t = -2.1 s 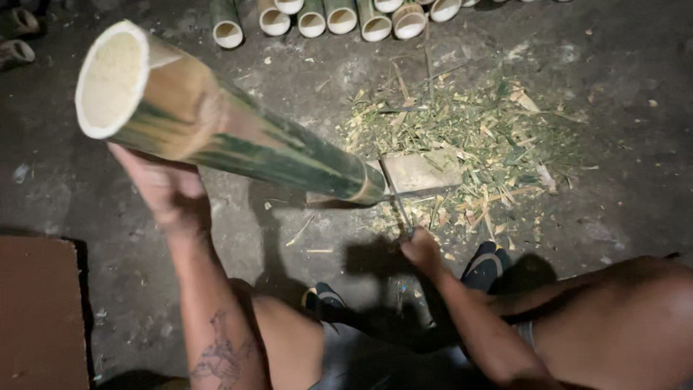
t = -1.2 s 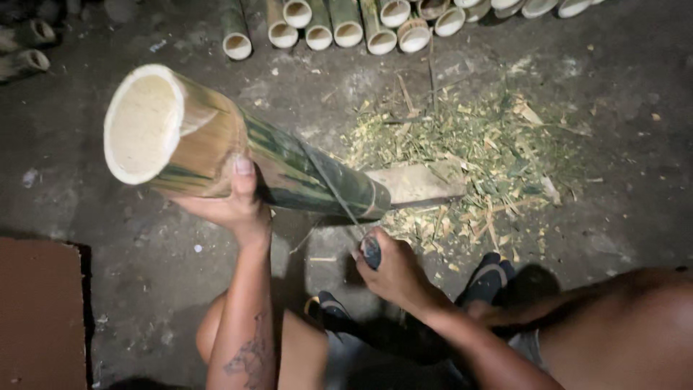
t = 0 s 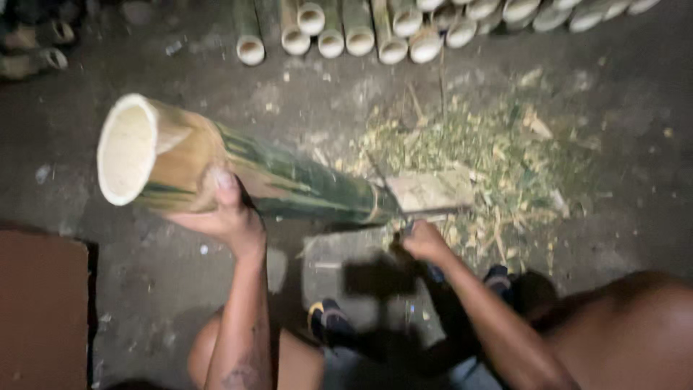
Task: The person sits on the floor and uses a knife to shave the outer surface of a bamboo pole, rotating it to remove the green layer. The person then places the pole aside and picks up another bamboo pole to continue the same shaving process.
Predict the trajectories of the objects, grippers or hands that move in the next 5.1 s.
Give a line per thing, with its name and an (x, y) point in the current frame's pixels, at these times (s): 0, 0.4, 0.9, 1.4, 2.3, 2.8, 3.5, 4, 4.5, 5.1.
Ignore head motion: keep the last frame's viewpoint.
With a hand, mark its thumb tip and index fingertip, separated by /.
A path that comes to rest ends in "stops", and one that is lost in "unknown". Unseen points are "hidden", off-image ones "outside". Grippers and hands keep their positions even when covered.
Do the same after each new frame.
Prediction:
thick green bamboo pole: (247, 175) (236, 167) (235, 174) (239, 174) (229, 159) (246, 159) (248, 168) (236, 164) (235, 162) (227, 161)
long knife with dark handle: (394, 200) (380, 195) (384, 195) (383, 202) (403, 215) (381, 208) (370, 208) (383, 192) (367, 204) (374, 202)
left hand: (226, 171)/(135, 185) (213, 159)/(141, 203) (202, 161)/(137, 207) (207, 150)/(129, 197) (211, 145)/(129, 176) (241, 170)/(177, 147) (245, 185)/(184, 168) (226, 167)/(165, 157) (227, 160)/(147, 172) (220, 151)/(144, 173)
right hand: (387, 228)/(392, 221) (382, 236)/(381, 235) (392, 230)/(396, 230) (381, 234)/(383, 231) (404, 253)/(411, 253) (375, 240)/(389, 232) (370, 242)/(375, 236) (387, 234)/(395, 233) (371, 238)/(378, 226) (374, 235)/(383, 227)

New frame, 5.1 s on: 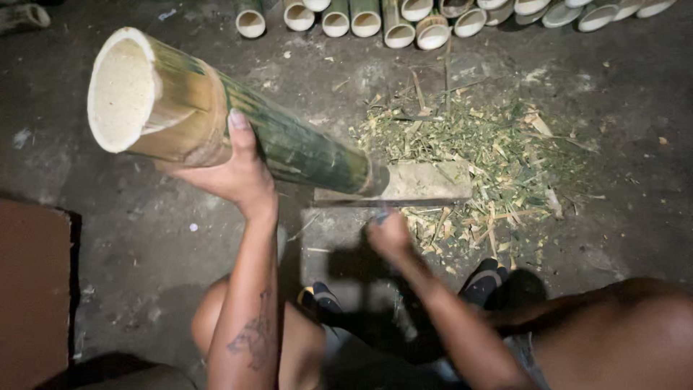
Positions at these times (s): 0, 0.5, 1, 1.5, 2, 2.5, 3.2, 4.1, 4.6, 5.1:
thick green bamboo pole: (240, 132) (240, 132) (234, 140) (239, 144) (265, 135) (258, 144) (257, 132) (256, 133) (248, 129) (251, 134)
long knife with dark handle: (377, 192) (371, 197) (390, 178) (385, 190) (415, 206) (382, 203) (383, 194) (358, 168) (347, 188) (389, 200)
left hand: (236, 119)/(154, 137) (239, 112)/(155, 139) (223, 122)/(146, 178) (221, 124)/(148, 169) (250, 142)/(200, 126) (261, 148)/(199, 139) (264, 141)/(189, 137) (270, 130)/(180, 138) (263, 125)/(180, 148) (258, 126)/(182, 170)
right hand: (375, 224)/(384, 217) (368, 218)/(372, 214) (386, 224)/(395, 227) (386, 223)/(395, 222) (414, 238)/(424, 240) (374, 228)/(379, 220) (385, 240)/(388, 230) (386, 227)/(390, 223) (371, 241)/(374, 225) (386, 224)/(391, 221)

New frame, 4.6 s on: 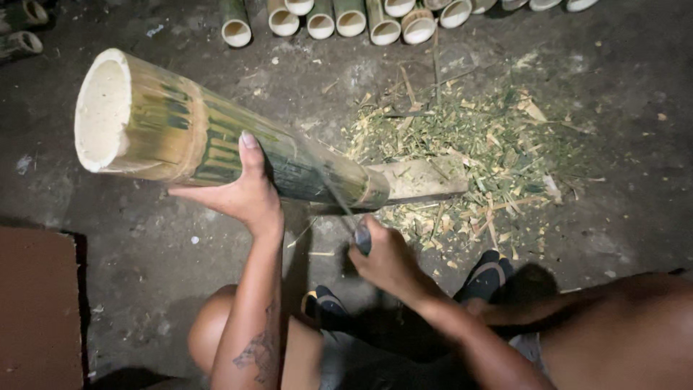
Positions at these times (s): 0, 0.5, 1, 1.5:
thick green bamboo pole: (233, 148) (237, 153) (250, 157) (243, 105)
long knife with dark handle: (339, 197) (383, 206) (406, 208) (384, 173)
left hand: (247, 143)/(168, 171) (243, 144)/(171, 191) (258, 143)/(193, 178) (297, 130)/(242, 142)
right hand: (365, 248)/(368, 233) (381, 230)/(386, 227) (411, 236)/(420, 238) (372, 209)/(368, 174)

